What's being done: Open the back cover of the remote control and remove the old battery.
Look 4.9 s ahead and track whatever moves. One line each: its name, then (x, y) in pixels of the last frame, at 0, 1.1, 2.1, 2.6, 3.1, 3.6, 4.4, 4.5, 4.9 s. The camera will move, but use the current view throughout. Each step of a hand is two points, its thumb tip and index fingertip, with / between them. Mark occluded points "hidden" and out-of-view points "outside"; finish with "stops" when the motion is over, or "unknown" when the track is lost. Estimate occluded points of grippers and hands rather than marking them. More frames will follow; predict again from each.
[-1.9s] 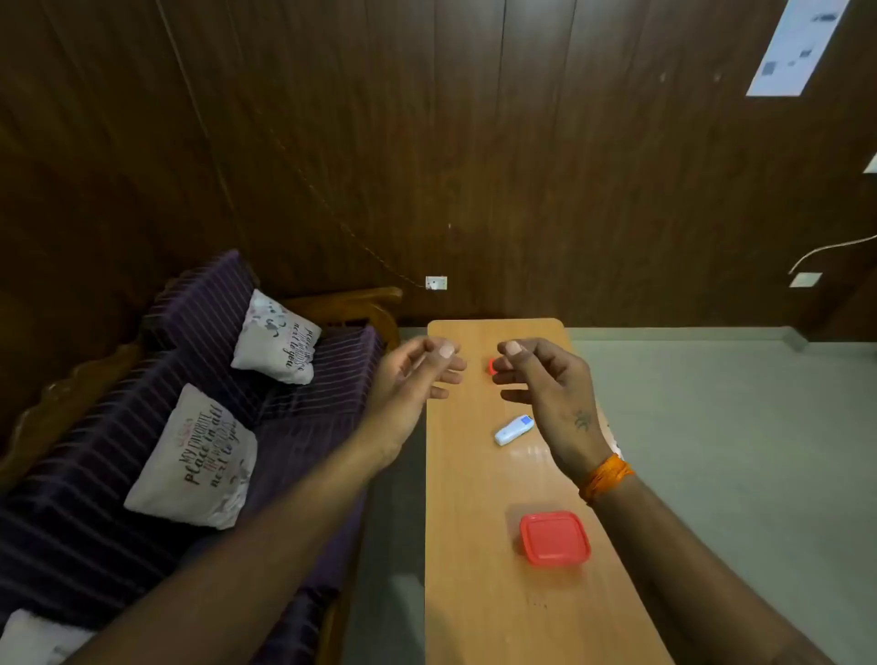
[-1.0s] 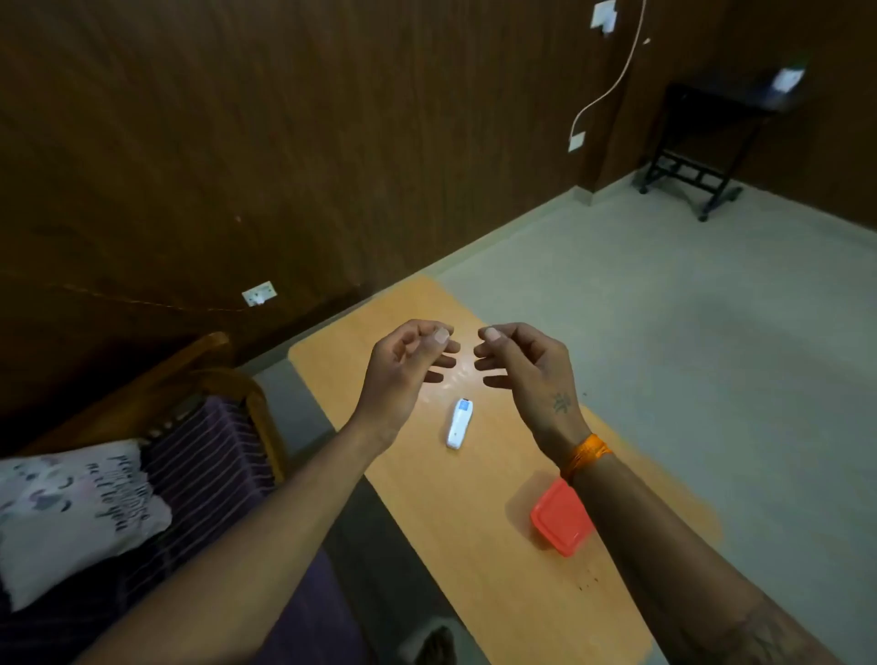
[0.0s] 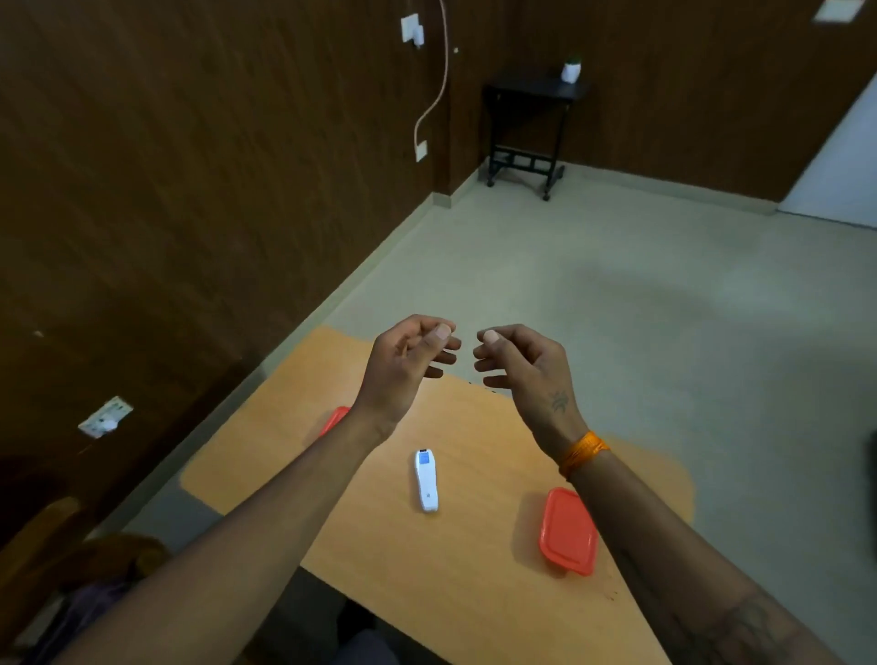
white remote control: (426, 480) (426, 480) (425, 480) (425, 491) (411, 518) (414, 513) (405, 509) (406, 506) (406, 516)
white battery cover: (429, 499) (429, 499) (415, 504) (411, 514) (391, 547) (394, 545) (391, 543) (389, 544) (425, 545)
left hand: (438, 329)/(449, 328) (389, 413)/(396, 421) (405, 494)/(412, 498) (407, 500)/(414, 498) (400, 521)/(405, 525) (404, 519)/(409, 516) (401, 513)/(401, 510) stops
right hand: (495, 332)/(483, 340) (436, 426)/(430, 429) (430, 487)/(433, 491) (421, 500)/(427, 501) (406, 522)/(404, 526) (410, 522)/(408, 521) (389, 536)/(408, 530) (390, 538)/(405, 531) (426, 539)/(442, 545)

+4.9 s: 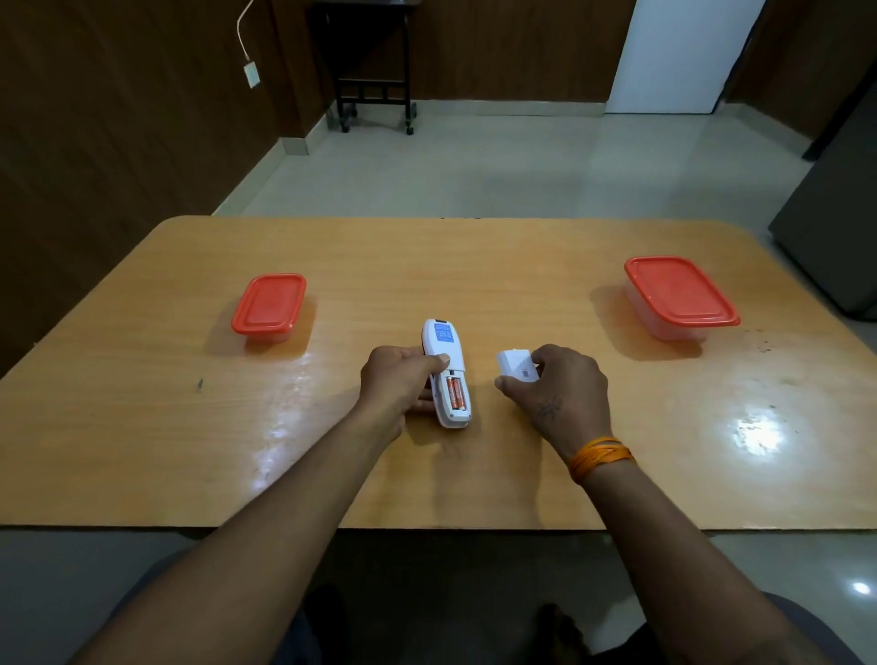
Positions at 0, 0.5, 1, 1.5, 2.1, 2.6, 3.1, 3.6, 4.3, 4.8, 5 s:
red battery: (452, 394) (439, 399) (440, 400) (441, 401) (442, 399) (440, 385) (430, 372) (431, 373) stops
left hand: (445, 363)/(439, 362) (440, 370)/(420, 384) (443, 431)/(432, 354) (442, 432)/(434, 387) (450, 430)/(439, 381) (446, 400)/(427, 381) (426, 374)/(429, 368) (429, 373)/(435, 368) (423, 375)/(430, 363) (425, 376)/(430, 365) (436, 380)/(440, 367)
right hand: (503, 374)/(532, 376) (500, 384)/(536, 383) (448, 391)/(452, 388) (454, 387)/(457, 366) (454, 385)/(456, 363) (453, 383)/(457, 363) (446, 394)/(454, 367) (443, 395)/(445, 375) (442, 412)/(439, 410) (447, 395)/(457, 392) (463, 391)/(477, 413)

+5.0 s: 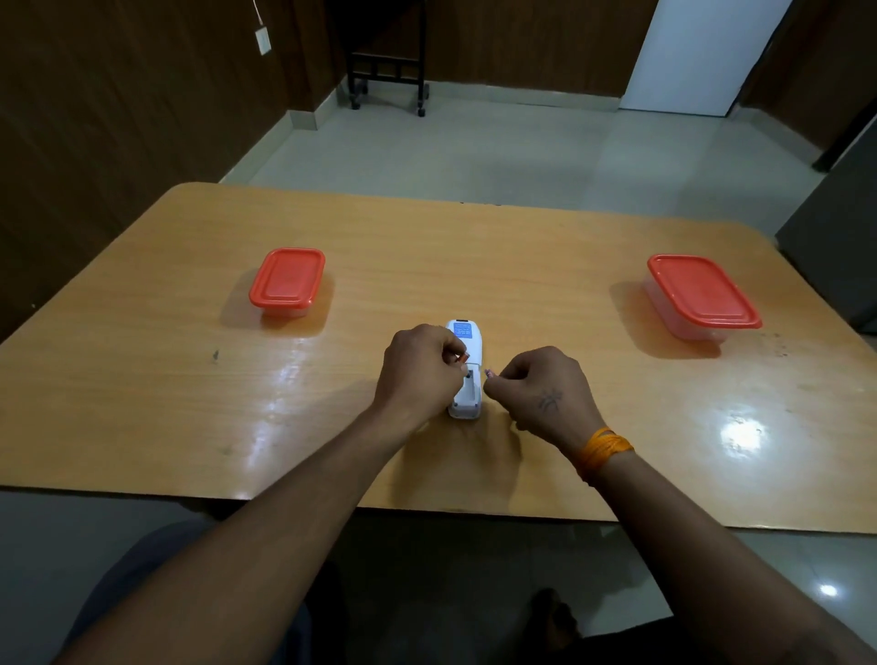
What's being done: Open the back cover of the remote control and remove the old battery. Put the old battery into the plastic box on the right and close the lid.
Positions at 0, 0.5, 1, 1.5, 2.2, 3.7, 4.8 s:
red battery: (460, 359) (592, 405) (604, 407) hidden hidden (601, 414) (601, 414)
red battery: (489, 373) (620, 408) (625, 413) (636, 420) stops
larger clear plastic box: (695, 314) (695, 314) (695, 314) (695, 314) (699, 311) (610, 322) (636, 300)
larger red lid: (703, 291) (703, 291) (703, 291) (703, 291) (706, 288) (624, 293) (748, 328)
left hand: (458, 364)/(462, 351) (589, 407)/(590, 399) (607, 404)/(594, 403) (625, 394)/(606, 377) (729, 339)/(690, 289) (647, 349)/(574, 281) (662, 340)/(566, 294)
right hand: (486, 377)/(499, 400) (619, 416)/(625, 425) (623, 417)/(638, 430) (657, 398)/(662, 420) (707, 341)/(751, 308) (668, 304)/(654, 300) (813, 319)/(806, 318)

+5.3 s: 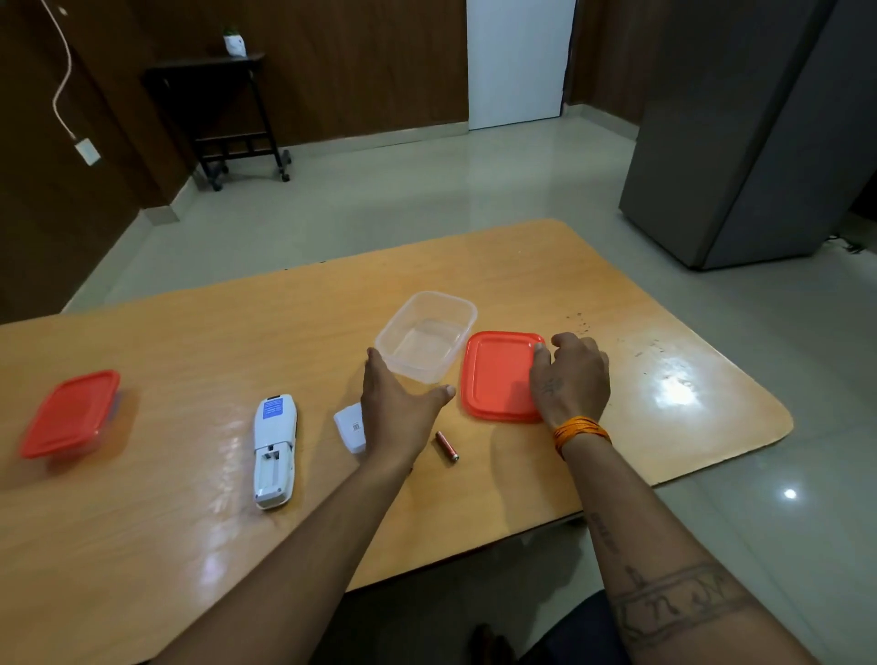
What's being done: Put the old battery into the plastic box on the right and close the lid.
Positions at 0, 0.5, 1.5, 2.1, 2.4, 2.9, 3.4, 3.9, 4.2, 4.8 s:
red battery: (412, 448) (413, 442) (415, 333) (419, 347) (421, 353) (421, 353) hidden hidden hidden hidden
larger red lid: (503, 376) (492, 378) (492, 378) (492, 378) (492, 378) (505, 380) (508, 317) (436, 337) (417, 317) (425, 329)
left hand: (450, 385)/(370, 346) (417, 436)/(404, 440) (415, 334)/(399, 337) (415, 326)/(406, 335) (471, 379)/(469, 372) (500, 416)/(479, 402) (434, 327)/(449, 346) (405, 322)/(399, 325) (391, 306)/(384, 304) (394, 318)/(392, 313)
right hand: (544, 338)/(557, 340) (436, 416)/(452, 415) (439, 329)/(450, 321) (464, 334)/(476, 344) (522, 371)/(524, 372) (529, 384)/(541, 409) (554, 343)/(554, 334) (490, 339)/(491, 320) (457, 315)/(474, 308) (447, 333)/(472, 328)

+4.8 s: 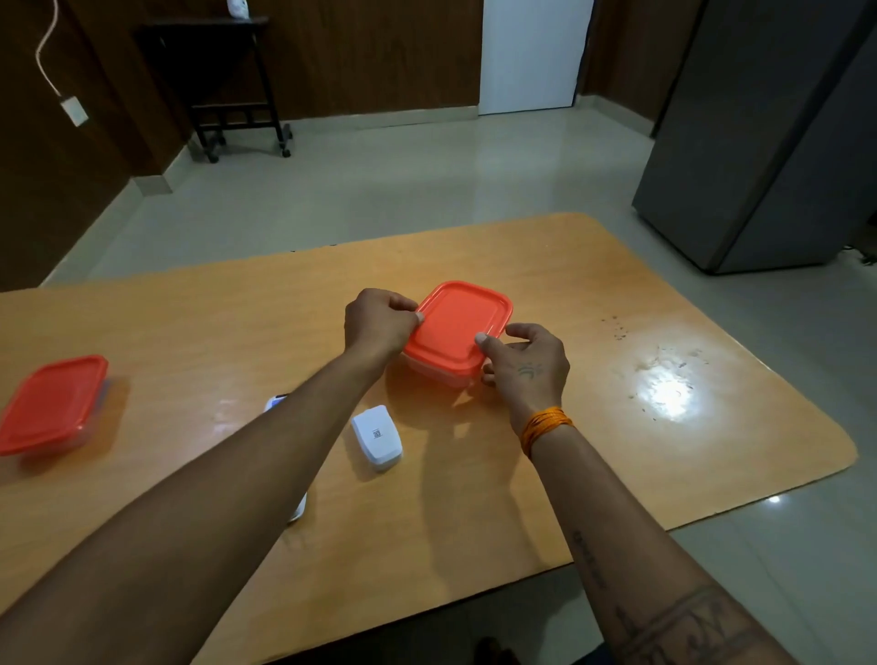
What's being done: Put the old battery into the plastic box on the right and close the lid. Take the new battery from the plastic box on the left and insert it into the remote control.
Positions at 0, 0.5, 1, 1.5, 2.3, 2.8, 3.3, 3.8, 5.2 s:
larger clear plastic box: (454, 352) (449, 337) (438, 371) (456, 408) (460, 398) (500, 350) (583, 262) (590, 224) (574, 231)
larger red lid: (456, 328) (450, 316) (439, 349) (452, 390) (457, 381) (497, 331) (581, 245) (589, 210) (577, 214)
left hand: (418, 313)/(415, 306) (405, 309)/(402, 322) (384, 307)/(408, 369) (401, 333)/(407, 385) (413, 355)/(404, 369) (456, 327)/(450, 366) (570, 278)/(559, 267) (586, 233)/(564, 226) (276, 414)/(303, 399)
right hand: (479, 333)/(505, 329) (474, 317)/(488, 326) (477, 316)/(457, 370) (506, 310)/(490, 384) (513, 311)/(497, 360) (541, 352)/(535, 349) (621, 268)/(623, 260) (619, 225)/(617, 220) (371, 396)/(348, 406)

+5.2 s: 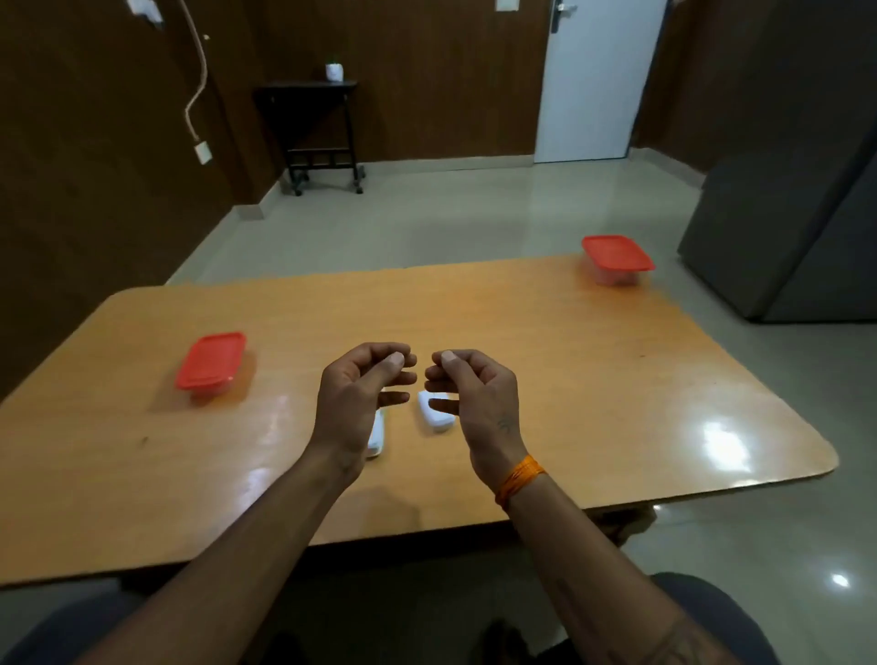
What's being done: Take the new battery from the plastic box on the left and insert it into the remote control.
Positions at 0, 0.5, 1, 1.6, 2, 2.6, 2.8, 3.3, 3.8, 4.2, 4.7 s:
small clear plastic box: (215, 374) (215, 374) (221, 375) (219, 389) (204, 409) (205, 408) (208, 406) (218, 402) (219, 404) (208, 408) (208, 408)
small red lid: (211, 361) (211, 361) (215, 359) (219, 368) (186, 386) (190, 376) (212, 364) (287, 403) (276, 450) stops
left hand: (391, 361)/(407, 355) (194, 404)/(201, 396) (205, 381)/(191, 371) (234, 396)/(187, 372) (213, 404)/(185, 390) (215, 410)/(180, 385) (215, 417)/(181, 388) (220, 430)/(176, 414) (219, 436)/(165, 413) stops
right hand: (450, 358)/(434, 364) (273, 376)/(266, 387) (243, 395)/(229, 360) (221, 388)/(221, 376) (186, 396)/(194, 384) (198, 370)/(203, 370) (218, 347)/(227, 345) (309, 353)/(307, 367) (279, 394)/(290, 400) (225, 383)/(223, 375) (231, 389)/(233, 382)

